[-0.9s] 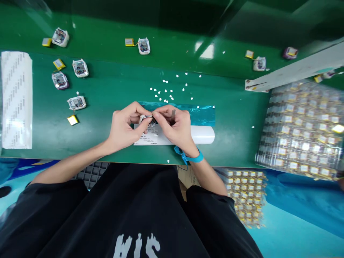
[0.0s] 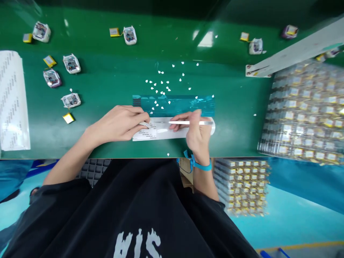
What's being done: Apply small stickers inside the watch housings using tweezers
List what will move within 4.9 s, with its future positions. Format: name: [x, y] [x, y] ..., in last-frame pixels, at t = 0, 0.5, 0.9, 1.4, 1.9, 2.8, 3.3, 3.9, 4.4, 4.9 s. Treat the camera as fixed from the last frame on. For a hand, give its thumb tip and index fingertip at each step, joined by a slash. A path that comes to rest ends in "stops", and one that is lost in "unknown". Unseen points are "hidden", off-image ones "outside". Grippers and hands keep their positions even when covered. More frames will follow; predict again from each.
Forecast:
metal tweezers: [189, 123] [179, 124] [182, 118] [185, 112] [182, 112] [171, 106] [158, 98] [171, 98] [156, 119] [155, 124]
white watch housing with yellow battery: [144, 124] [147, 125] [145, 126] [148, 115] [147, 114] [129, 99] [132, 107] [113, 70] [124, 86] [128, 91]
left hand: [146, 124]/[147, 125] [147, 128]/[149, 127] [148, 128]/[150, 127] [153, 128]/[161, 108] [153, 128]/[162, 109] [129, 97]/[132, 101] [134, 107]/[139, 109] [116, 72]/[118, 75] [131, 86]/[120, 93] [133, 93]/[121, 100]
right hand: [195, 109]/[172, 123] [168, 120]/[164, 123] [172, 114]/[168, 119] [172, 103]/[161, 111] [167, 106]/[159, 111] [155, 108]/[150, 107] [145, 100]/[140, 100] [161, 93]/[152, 86] [147, 115]/[136, 113] [145, 116]/[134, 117]

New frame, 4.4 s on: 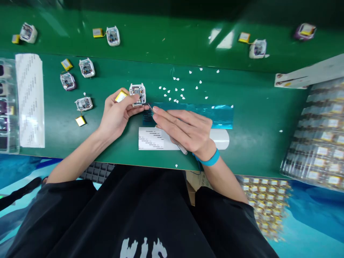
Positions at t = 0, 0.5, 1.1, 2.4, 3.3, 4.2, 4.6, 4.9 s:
metal tweezers: [168, 130] [165, 135] [165, 137] [171, 126] [177, 124] [175, 132] [181, 124] [182, 125]
white watch housing with yellow battery: [138, 95] [141, 101] [143, 102] [105, 34] stops
white watch housing with yellow battery: [113, 36] [113, 36] [113, 36] hidden [159, 112] [156, 118] stops
left hand: [144, 94]/[132, 100] [145, 101]/[133, 107] [149, 103]/[137, 108] unknown
right hand: [158, 125]/[147, 122] [156, 126]/[144, 126] [157, 125]/[149, 124] [164, 122]/[156, 117] [168, 113]/[167, 106] [167, 119]/[159, 115] [173, 110]/[166, 110] [169, 113]/[164, 111]

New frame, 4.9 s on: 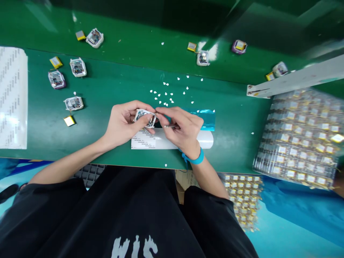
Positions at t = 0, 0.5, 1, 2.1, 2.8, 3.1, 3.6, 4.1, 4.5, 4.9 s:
metal tweezers: [170, 126] [170, 126] [164, 121] [155, 127] [153, 129] [156, 129] [162, 127] [180, 115] [202, 131] [180, 138]
white watch housing with yellow battery: [145, 118] [147, 118] [146, 115] [145, 118] [147, 120] [148, 120] [148, 121] [153, 128] [144, 139] [147, 139]
left hand: [156, 117]/[155, 114] [155, 118]/[156, 114] [155, 115]/[149, 110] [151, 118]/[149, 115] [155, 114]/[146, 114] [156, 113]/[146, 113] [156, 114]/[144, 115] [157, 122]/[149, 117] [151, 134]/[150, 134] [146, 135]/[148, 134]
right hand: [158, 115]/[154, 112] [160, 114]/[152, 111] [165, 112]/[151, 107] [162, 118]/[151, 111] [155, 121]/[146, 109] [158, 118]/[147, 109] [156, 118]/[147, 112] [151, 118]/[151, 117] [209, 115]/[173, 133] [172, 134]/[166, 140]

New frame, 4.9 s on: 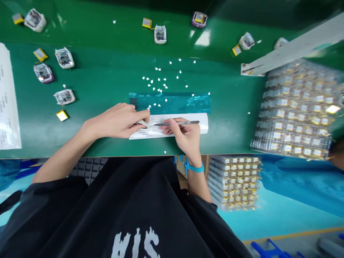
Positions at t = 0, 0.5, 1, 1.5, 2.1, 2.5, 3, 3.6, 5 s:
metal tweezers: [177, 123] [178, 122] [188, 116] [188, 116] [192, 109] [155, 95] [156, 97] [160, 108] [151, 121]
white watch housing with yellow battery: [142, 123] [143, 124] [155, 119] [155, 119] [134, 99] [122, 108] [132, 106] [120, 70] [122, 82]
left hand: [142, 124]/[145, 124] [143, 124]/[148, 126] [157, 126]/[164, 112] [157, 127]/[163, 111] [134, 100]/[138, 100] [121, 107]/[127, 113] [130, 106]/[133, 112] [126, 76]/[124, 80] [130, 88]/[120, 95]
right hand: [168, 119]/[163, 127] [173, 117]/[165, 125] [180, 109]/[164, 115] [179, 109]/[164, 115] [167, 104]/[154, 103] [140, 97]/[137, 102] [144, 98]/[136, 96] [153, 103]/[140, 95] [142, 113]/[129, 108]

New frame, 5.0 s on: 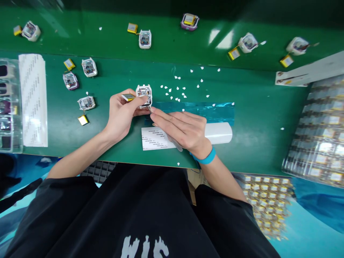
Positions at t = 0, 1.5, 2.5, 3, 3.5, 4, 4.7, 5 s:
metal tweezers: [168, 133] [180, 118] [161, 118] [176, 115] [176, 116] [163, 126] [175, 108] [183, 107]
white watch housing with yellow battery: [144, 96] [84, 37] stops
white watch housing with yellow battery: [145, 39] hidden [149, 109] [153, 117] [151, 116] [153, 116] [151, 119] [155, 119]
right hand: [158, 123]/[146, 118] [171, 111]/[161, 106] [163, 111]/[154, 111] [170, 108]/[161, 106] [170, 108]/[161, 98] [166, 116]/[152, 108] [155, 110]/[152, 115] [164, 104]/[159, 113]

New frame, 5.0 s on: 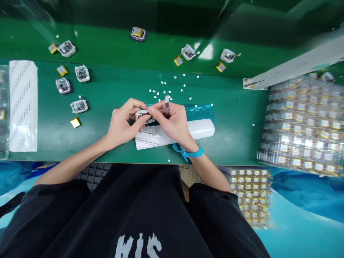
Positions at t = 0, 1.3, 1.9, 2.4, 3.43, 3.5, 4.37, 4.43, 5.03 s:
metal tweezers: [167, 108] [185, 130] [186, 128] [184, 126] [169, 114] [164, 113] [160, 98] [163, 95] [156, 123]
white watch housing with yellow battery: [144, 117] [149, 136] [155, 128] [154, 129] [130, 106] [132, 109] [135, 120] [135, 121] [130, 94]
left hand: [150, 118]/[146, 114] [149, 136]/[152, 134] [156, 139]/[163, 122] [155, 140]/[163, 122] [134, 104]/[138, 104] [134, 107]/[137, 109] unknown
right hand: [150, 105]/[148, 114] [182, 126]/[174, 132] [180, 122]/[168, 125] [179, 121]/[167, 125] [161, 114]/[153, 113] [155, 113]/[148, 115] [150, 101]/[144, 98] [153, 97]/[147, 92] [146, 119]/[137, 115]

